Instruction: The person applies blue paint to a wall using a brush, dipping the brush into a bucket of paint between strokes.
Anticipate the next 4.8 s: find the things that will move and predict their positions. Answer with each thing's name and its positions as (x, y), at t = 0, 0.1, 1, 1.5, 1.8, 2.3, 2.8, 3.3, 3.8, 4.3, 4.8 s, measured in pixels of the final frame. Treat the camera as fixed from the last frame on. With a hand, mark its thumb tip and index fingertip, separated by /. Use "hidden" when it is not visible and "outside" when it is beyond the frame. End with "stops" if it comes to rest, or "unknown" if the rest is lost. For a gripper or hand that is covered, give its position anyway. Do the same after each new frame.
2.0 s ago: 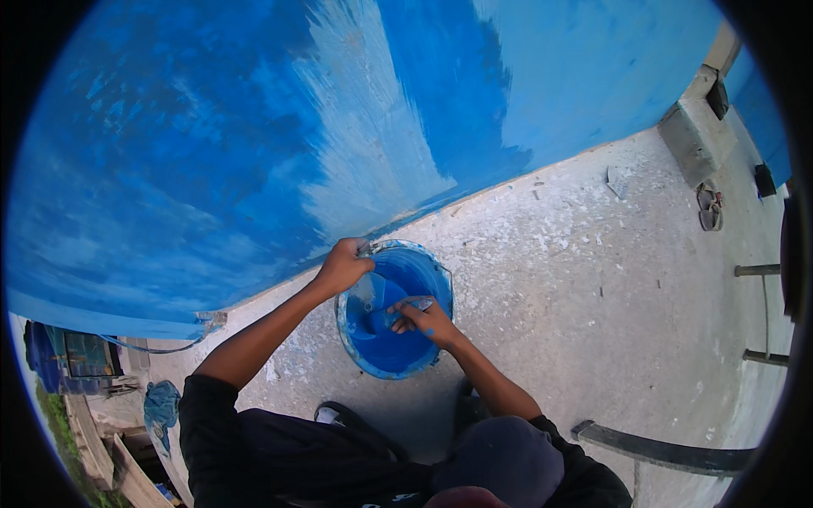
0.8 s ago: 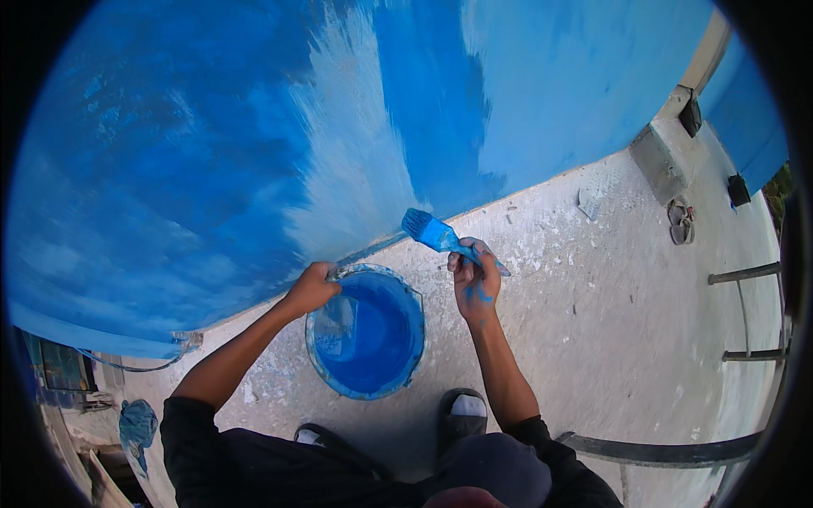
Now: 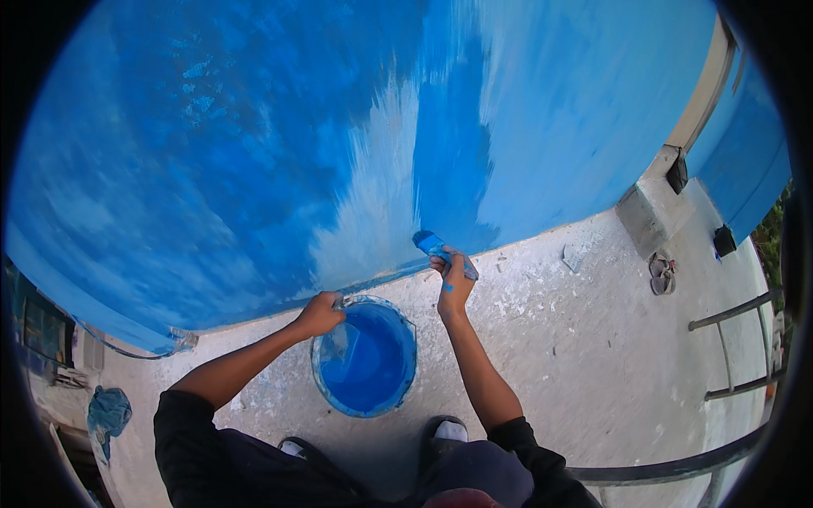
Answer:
bucket of blue paint: (363, 357) (363, 357) (367, 340) (388, 320) (393, 316) (385, 317) (384, 317) (386, 318) (372, 317) (363, 316) (353, 319)
paintbrush: (440, 251) (444, 196) (524, 23) (513, 106) outside (536, 35) (514, 155) (545, 76) (556, 4) (528, 117) (556, 70)
left hand: (341, 315)/(341, 311) (341, 317)/(339, 312) (348, 305)/(341, 302) (360, 278)/(350, 276) (356, 275)/(351, 272) (353, 273)/(338, 274) (356, 274)/(341, 273) (356, 275)/(341, 276) (339, 274)/(322, 275) (328, 273)/(316, 272) (316, 274)/(305, 273)
right hand: (456, 250)/(444, 245) (471, 197)/(454, 190) (569, 46)/(550, 32) (540, 96)/(525, 97) (594, 7)/outside (569, 26)/(551, 23) (531, 131)/(523, 135) (577, 82)/(559, 72) (594, 3)/outside (544, 97)/(531, 104) (582, 63)/(566, 63)

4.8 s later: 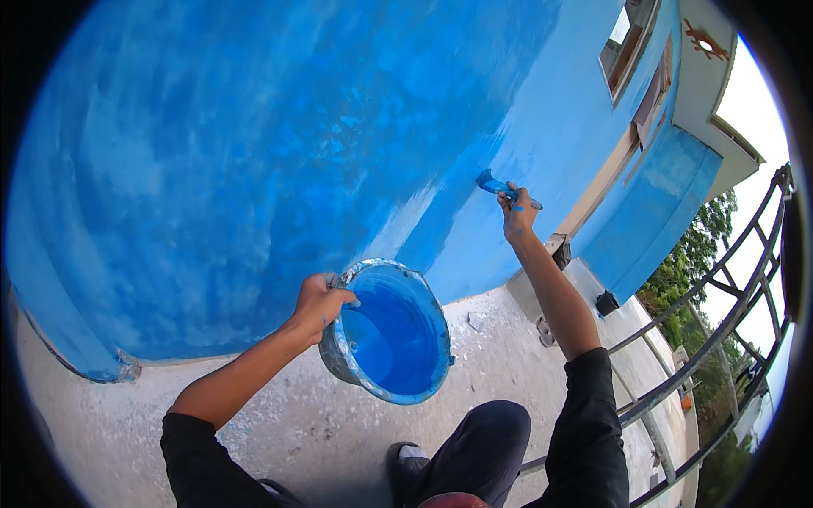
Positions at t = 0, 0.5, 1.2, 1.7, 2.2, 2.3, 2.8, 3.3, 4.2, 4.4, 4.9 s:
bucket of blue paint: (386, 331) (394, 333) (397, 334) (388, 334) (381, 337) (373, 348) (348, 396) stops
paintbrush: (502, 189) (532, 123) (527, 139) (514, 151) (479, 219) (457, 232) (365, 398) (356, 405) (348, 402) (354, 399) (363, 396)
left hand: (355, 299)/(347, 298) (354, 300)/(343, 300) (359, 301)/(348, 301) (358, 301)/(349, 299) (360, 307)/(344, 306) (354, 320)/(340, 318) (342, 373)/(331, 367) (339, 364)/(329, 361) (325, 360)/(315, 360) stops
right hand: (519, 188)/(508, 185) (552, 131)/(539, 123) (548, 147)/(537, 137) (534, 156)/(524, 148) (502, 213)/(487, 211) (483, 224)/(467, 225) (363, 405)/(359, 406) (353, 411)/(350, 412) (345, 407)/(343, 411) (352, 401)/(349, 405) (357, 394)/(359, 400)

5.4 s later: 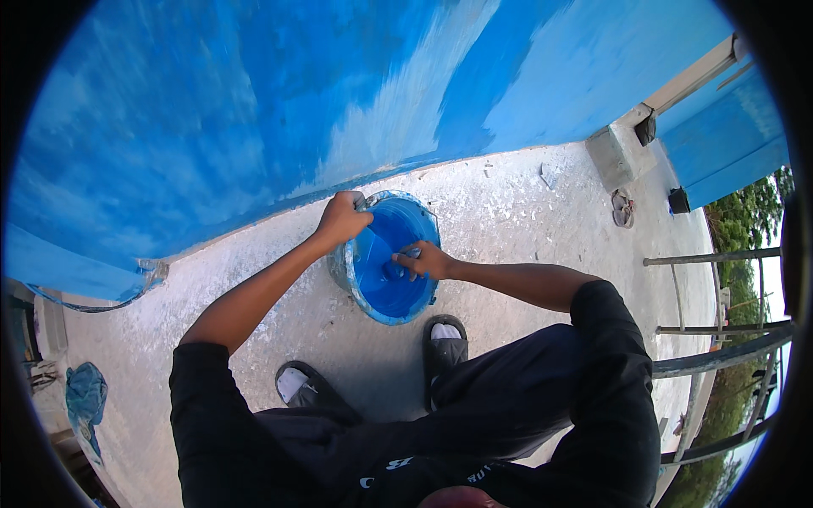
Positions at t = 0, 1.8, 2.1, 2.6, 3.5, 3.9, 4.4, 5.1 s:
bucket of blue paint: (386, 257) (388, 226) (392, 222) (385, 228) stops
paintbrush: (403, 260) (439, 179) (496, 83) (501, 73) (468, 117) outside (478, 93) (446, 145)
left hand: (365, 219)/(354, 219) (348, 196)/(348, 195) (352, 203)/(354, 199) (348, 208)/(349, 205) (349, 208)/(350, 204) (343, 209)/(346, 204) (344, 211)/(342, 199) (344, 208)/(339, 194)
right hand: (394, 257)/(399, 268) (446, 154)/(436, 173) (548, 98)/(523, 89) (533, 89)/(516, 79) (487, 119)/(473, 116) (608, 11)/outside (501, 90)/(484, 88) (460, 139)/(447, 141)

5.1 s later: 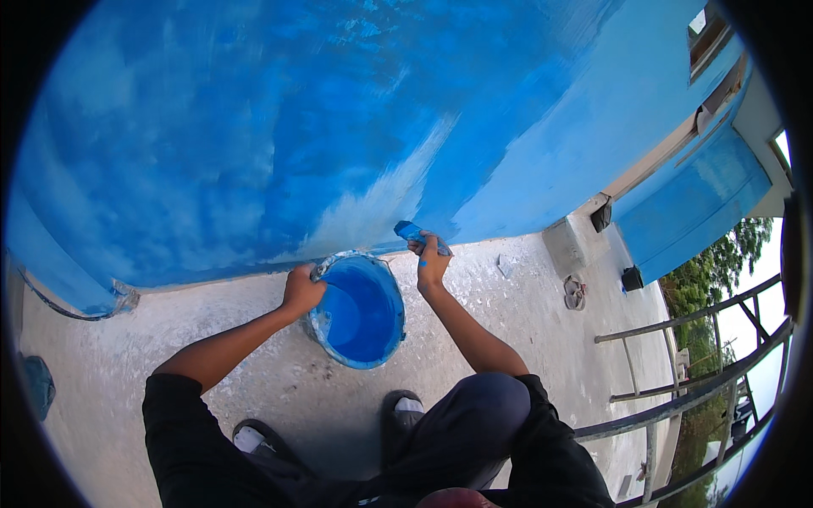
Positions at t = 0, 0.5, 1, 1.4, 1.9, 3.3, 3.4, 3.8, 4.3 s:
bucket of blue paint: (354, 310) (351, 310) (350, 311) (353, 311) (349, 309) (343, 312) (341, 312) (337, 309) (334, 313)
paintbrush: (418, 236) (458, 159) (480, 141) (406, 241) (480, 154) (443, 205) (439, 211) (409, 255) (411, 244)
left hand: (319, 282)/(314, 268) (320, 281)/(315, 268) (319, 285)/(312, 266) (328, 281)/(323, 267) (324, 281)/(319, 281) (300, 291)/(301, 288) (298, 291)/(300, 289) (294, 288)/(298, 282) (292, 294)/(294, 288)
right hand: (431, 232)/(419, 233) (483, 175)/(467, 173) (511, 163)/(492, 159) (420, 236)/(413, 237) (513, 182)/(493, 171) (467, 228)/(457, 217) (459, 232)/(448, 223) (418, 253)/(410, 251) (425, 252)/(416, 249)

